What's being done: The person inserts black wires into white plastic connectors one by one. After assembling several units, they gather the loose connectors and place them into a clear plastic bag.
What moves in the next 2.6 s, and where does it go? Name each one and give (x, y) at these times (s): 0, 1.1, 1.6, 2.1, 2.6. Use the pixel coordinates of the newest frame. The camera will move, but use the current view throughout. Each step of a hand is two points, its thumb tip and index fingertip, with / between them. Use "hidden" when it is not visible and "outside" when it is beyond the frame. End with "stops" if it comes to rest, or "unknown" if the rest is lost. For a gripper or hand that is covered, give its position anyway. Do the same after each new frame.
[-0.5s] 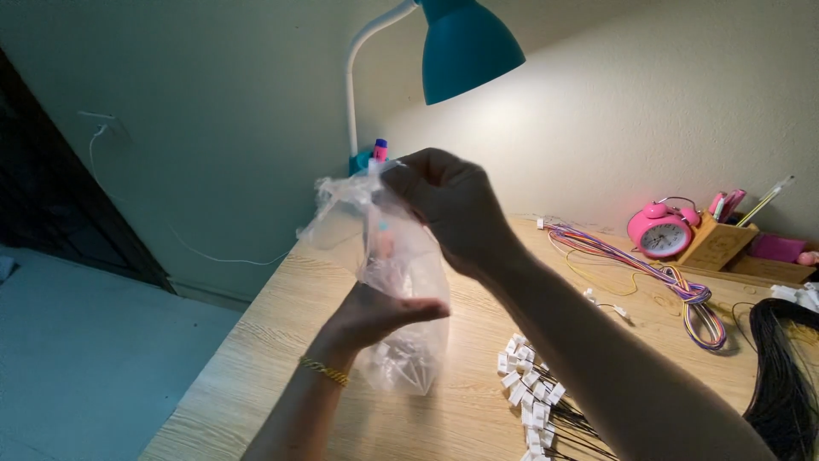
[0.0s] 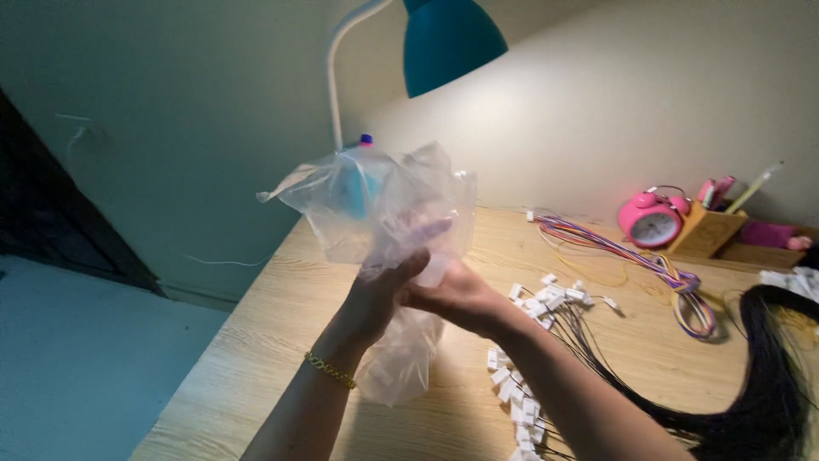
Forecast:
clear plastic bag of white connectors: (399, 262) (421, 328) (433, 322) (420, 369) (459, 351)
left hand: (426, 246)/(436, 216) (429, 349)/(446, 360) (406, 301)/(391, 329) (428, 329)/(406, 357) (457, 299)/(452, 294)
right hand: (397, 277)/(427, 225) (439, 248)/(442, 269) (492, 250)/(424, 271) (432, 345)/(442, 318) (468, 262)/(455, 238)

